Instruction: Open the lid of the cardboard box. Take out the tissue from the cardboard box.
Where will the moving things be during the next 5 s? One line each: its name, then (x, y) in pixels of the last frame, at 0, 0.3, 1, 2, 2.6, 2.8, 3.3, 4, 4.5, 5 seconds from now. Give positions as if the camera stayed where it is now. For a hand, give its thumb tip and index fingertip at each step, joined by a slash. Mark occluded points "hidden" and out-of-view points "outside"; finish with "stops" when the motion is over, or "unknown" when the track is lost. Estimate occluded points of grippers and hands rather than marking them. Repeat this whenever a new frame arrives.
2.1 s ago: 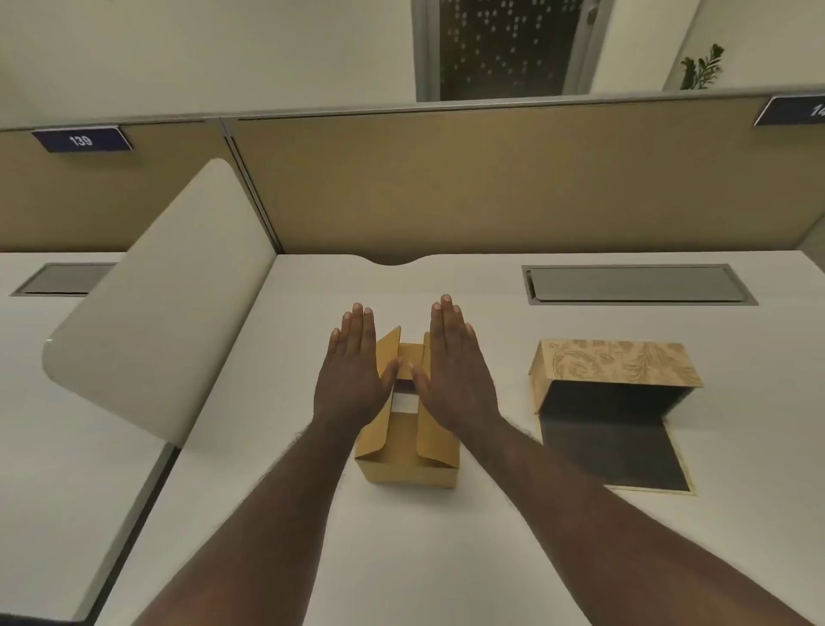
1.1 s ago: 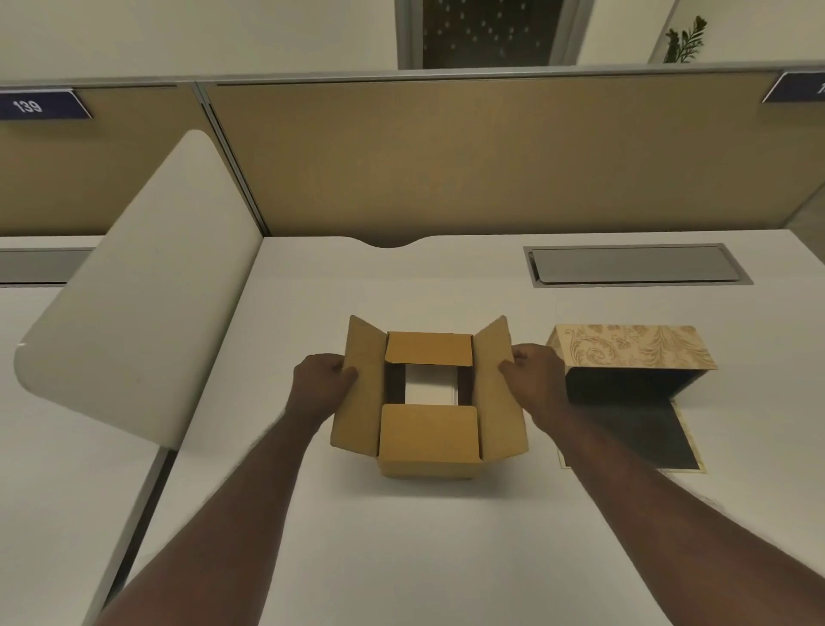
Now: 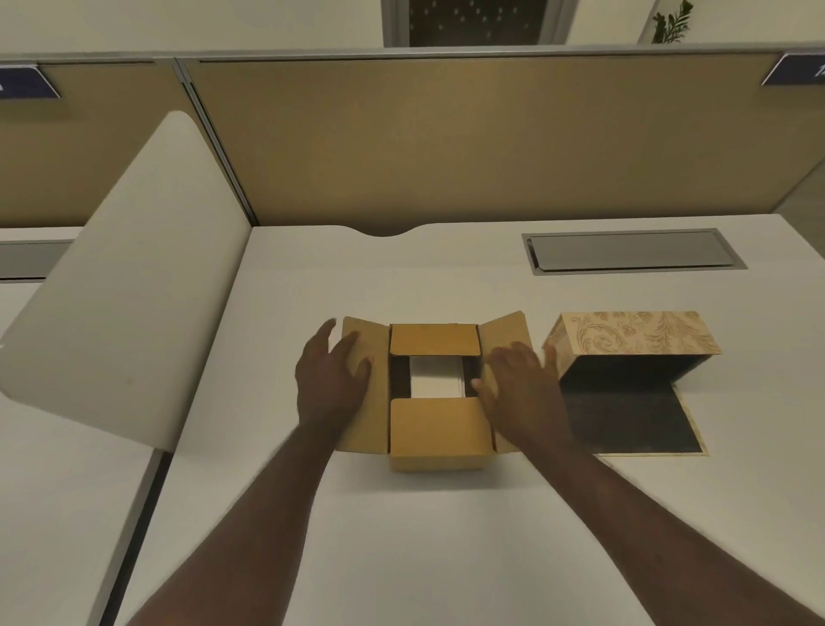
left hand: (371, 357)/(358, 329) (410, 361)/(418, 321) (406, 301)/(406, 274) (434, 334)/(425, 311) (430, 381)/(410, 388) (428, 379)/(410, 389) (426, 382)/(414, 391) (423, 382)/(415, 389) (423, 378)/(418, 388) (430, 371)/(434, 393)
right hand: (467, 389)/(478, 367) (439, 447)/(440, 397) (460, 535)/(444, 495) (434, 393)/(455, 368) (440, 378)/(455, 394) (440, 378)/(453, 397) (433, 384)/(432, 393) (429, 382)/(436, 396) (428, 383)/(427, 392) (426, 380)/(430, 393)

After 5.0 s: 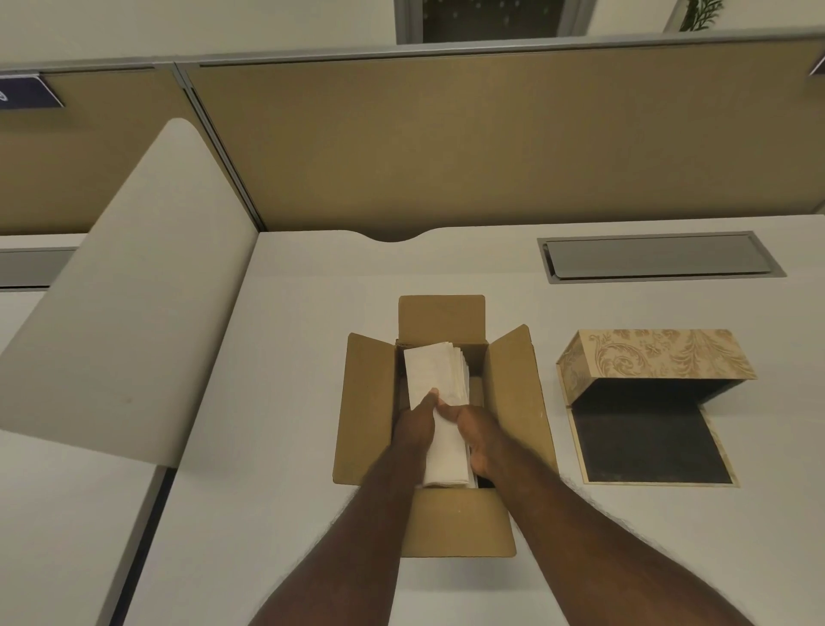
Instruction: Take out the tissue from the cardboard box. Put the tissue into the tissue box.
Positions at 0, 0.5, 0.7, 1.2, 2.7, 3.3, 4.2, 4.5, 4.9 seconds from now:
stack of white tissues: (440, 413) (439, 416) (441, 416) (445, 415) (457, 397) (494, 381) (804, 374) outside (760, 433)
left hand: (437, 391)/(441, 412) (446, 372)/(453, 403) (447, 375)/(448, 406) (430, 372)/(438, 407) (436, 357)/(447, 376) (486, 327)/(487, 355) (781, 343)/(728, 377) (811, 400)/(755, 382) (725, 439)/(699, 417)
right hand: (433, 401)/(437, 412) (435, 400)/(438, 414) (439, 399)/(439, 412) (440, 390)/(441, 407) (452, 369)/(450, 374) (502, 357)/(510, 337) (817, 362)/(794, 340) outside/(807, 365) outside/(807, 412)

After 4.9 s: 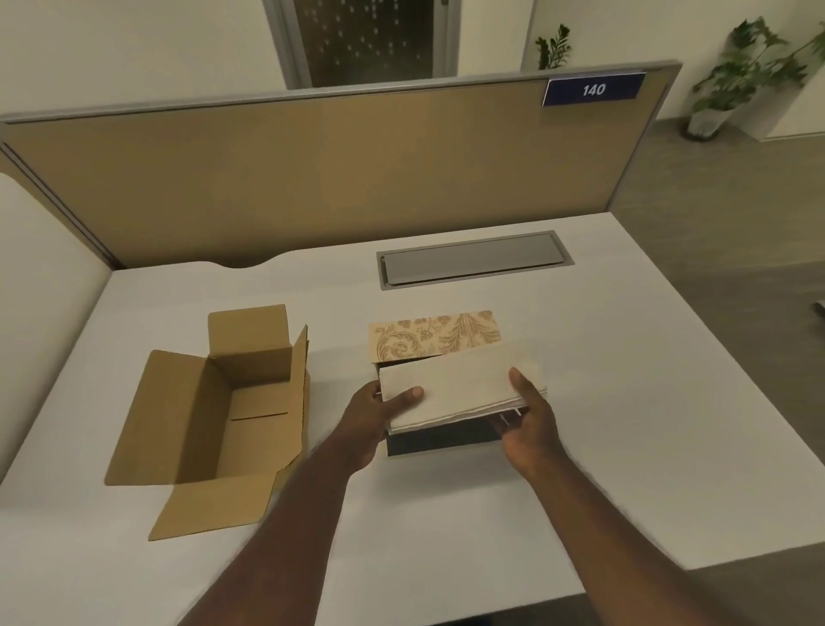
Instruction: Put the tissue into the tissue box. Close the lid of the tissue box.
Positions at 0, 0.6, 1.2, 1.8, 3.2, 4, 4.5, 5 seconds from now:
stack of white tissues: (460, 386) (430, 384) (445, 374) stops
beige floral tissue box: (438, 355) (438, 355) (438, 355) (438, 355) (438, 355) (433, 364) stops
left hand: (423, 393)/(421, 380) (399, 396)/(400, 402) (405, 387)/(397, 393) (401, 385)/(392, 391) (404, 384)/(379, 388) (401, 390)/(375, 328) (407, 388)/(373, 334) (410, 388)/(372, 330)
right hand: (502, 376)/(505, 365) (477, 392)/(476, 395) (481, 384)/(482, 390) (479, 384)/(483, 387) (475, 386)/(486, 385) (490, 376)/(481, 313) (502, 388)/(482, 328) (483, 390)/(477, 322)

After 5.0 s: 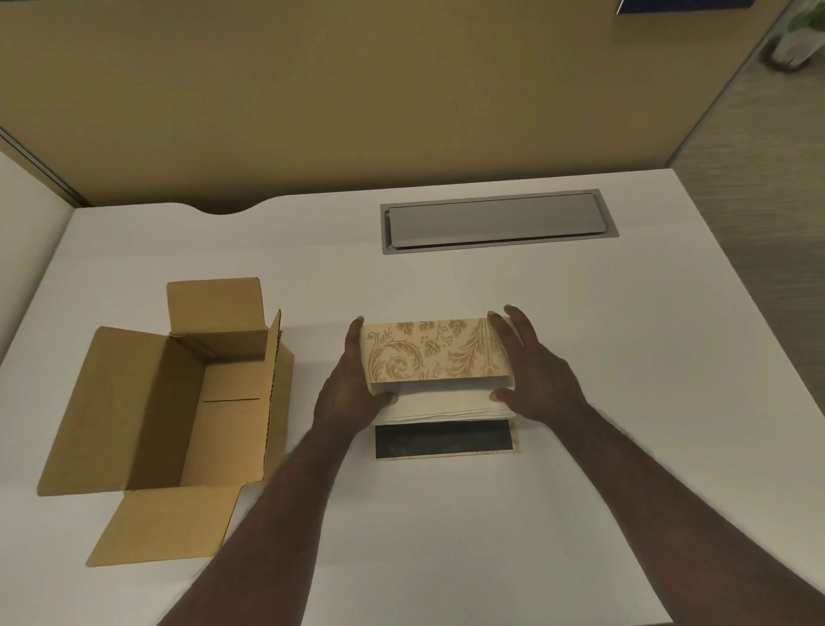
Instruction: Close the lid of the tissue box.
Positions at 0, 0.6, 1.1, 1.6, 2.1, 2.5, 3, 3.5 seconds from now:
beige floral tissue box: (437, 372) (439, 389) (440, 391) (441, 393) (443, 399) (444, 405) stops
left hand: (405, 392)/(363, 318) (404, 413)/(371, 351) (411, 426)/(377, 358) (407, 435)/(379, 378) (402, 456)/(389, 405) (393, 458)/(388, 408) (393, 461)/(387, 412) (402, 466)/(380, 411)
right hand: (492, 397)/(494, 316) (507, 409)/(504, 353) (493, 421)/(499, 356) (496, 431)/(502, 375) (491, 447)/(494, 401) (497, 446)/(494, 412) (502, 450)/(493, 416) (493, 454)/(499, 412)

